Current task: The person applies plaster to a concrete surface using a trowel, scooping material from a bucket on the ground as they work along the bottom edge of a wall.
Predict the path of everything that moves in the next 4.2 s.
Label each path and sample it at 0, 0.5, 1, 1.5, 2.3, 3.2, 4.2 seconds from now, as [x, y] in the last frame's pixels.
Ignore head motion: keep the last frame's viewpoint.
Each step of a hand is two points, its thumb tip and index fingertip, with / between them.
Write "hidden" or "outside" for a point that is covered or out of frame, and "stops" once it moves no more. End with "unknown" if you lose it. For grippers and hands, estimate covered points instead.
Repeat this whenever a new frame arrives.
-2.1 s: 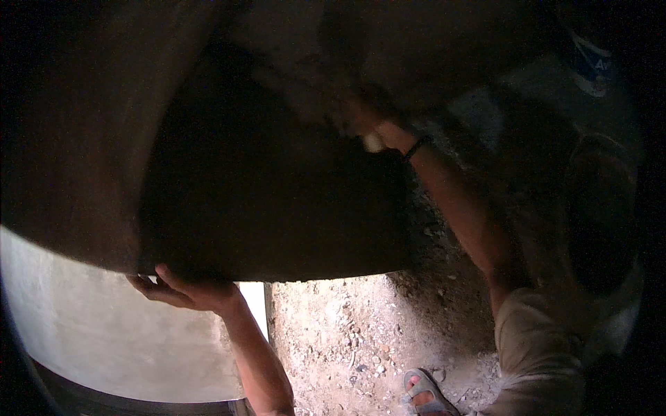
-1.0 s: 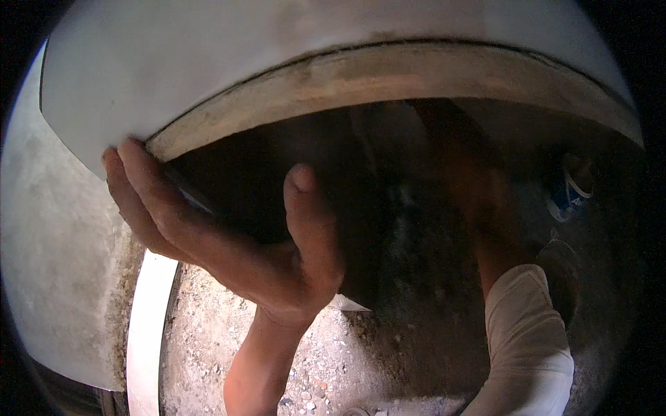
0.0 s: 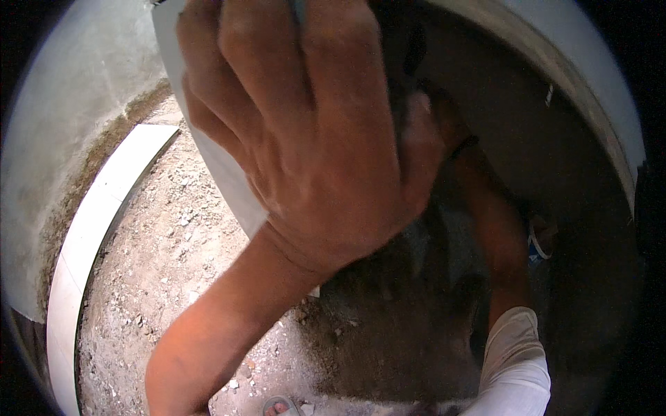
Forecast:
trowel with wooden handle: [414, 68] [410, 89] [404, 113] [380, 193] [423, 107] [398, 120] [453, 271]
left hand: [401, 93]/outside [427, 88]/outside [429, 89]/outside [402, 80]/outside [426, 97]/outside [427, 77]/outside [436, 123]/outside
right hand: [417, 118]/[409, 105] [420, 83]/[416, 73] [398, 112]/[399, 102] [375, 167]/[367, 168] [399, 86]/[397, 77] [378, 111]/[376, 106] [448, 272]/[438, 256]

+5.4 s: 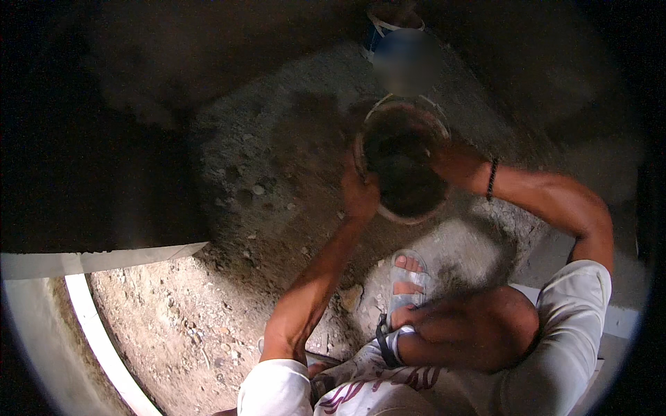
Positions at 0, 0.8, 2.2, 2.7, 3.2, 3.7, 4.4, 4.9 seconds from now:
trowel with wooden handle: [421, 152] [430, 218] [410, 139] [177, 165] [226, 80] [150, 103] [101, 89] [104, 159]
dark plaster bucket: [404, 159] [416, 167] [390, 172] hidden hidden hidden hidden hidden
left hand: [370, 175]/[352, 145] [395, 179]/[372, 156] unknown
right hand: [442, 165]/[436, 159] [435, 233]/[433, 223] [406, 118]/[390, 135] [172, 133]/[164, 150] [183, 85]/[176, 97] [144, 93]/[141, 105] [84, 62]/[82, 75] [88, 127]/[90, 145]

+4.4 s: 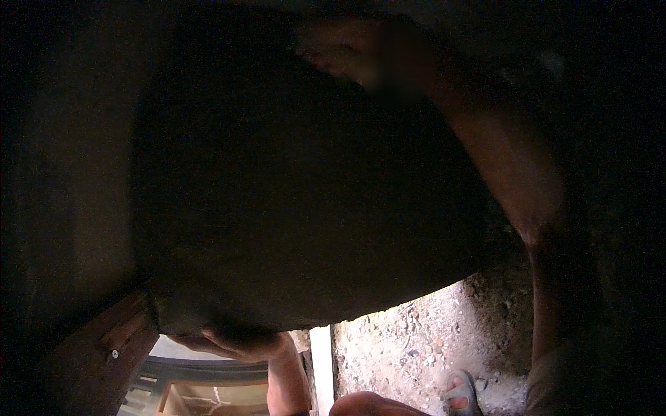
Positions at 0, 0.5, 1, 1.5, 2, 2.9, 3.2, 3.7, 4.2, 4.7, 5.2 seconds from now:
trowel with wooden handle: [328, 57] [361, 178] [342, 45] [285, 59] [296, 176] [325, 169] [277, 260] [322, 202] [366, 145] [292, 298] [414, 243]
left hand: [273, 303]/[203, 328] [269, 313]/[200, 329] [279, 302]/[205, 325] [284, 302]/[209, 320] [266, 312]/[192, 326] [274, 299]/[206, 319] [216, 341]/[172, 322] [215, 347]/[167, 327] [210, 344]/[172, 314] [223, 363]/[184, 327] [227, 359]/[187, 320]
right hand: [267, 31]/[278, 45] [321, 133]/[332, 152] [271, 21]/[280, 36] [227, 42]/[237, 53] [235, 137]/[247, 143] [339, 127]/[335, 131] [281, 210]/[282, 201] [322, 112]/[316, 112] [316, 119]/[309, 117] [287, 309]/[292, 290] [384, 215]/[392, 226]

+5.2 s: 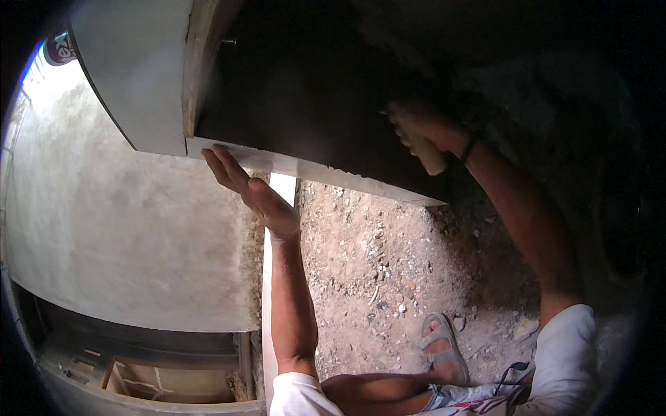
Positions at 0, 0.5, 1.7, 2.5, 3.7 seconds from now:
trowel with wooden handle: [406, 130] [325, 208] hidden hidden hidden
left hand: [251, 186]/[220, 146] [214, 221]/[220, 154] [279, 163]/[211, 161] [600, 205]/[583, 182] [616, 208]/[606, 194]
right hand: [389, 104]/[390, 121] [291, 174]/[305, 173] unknown

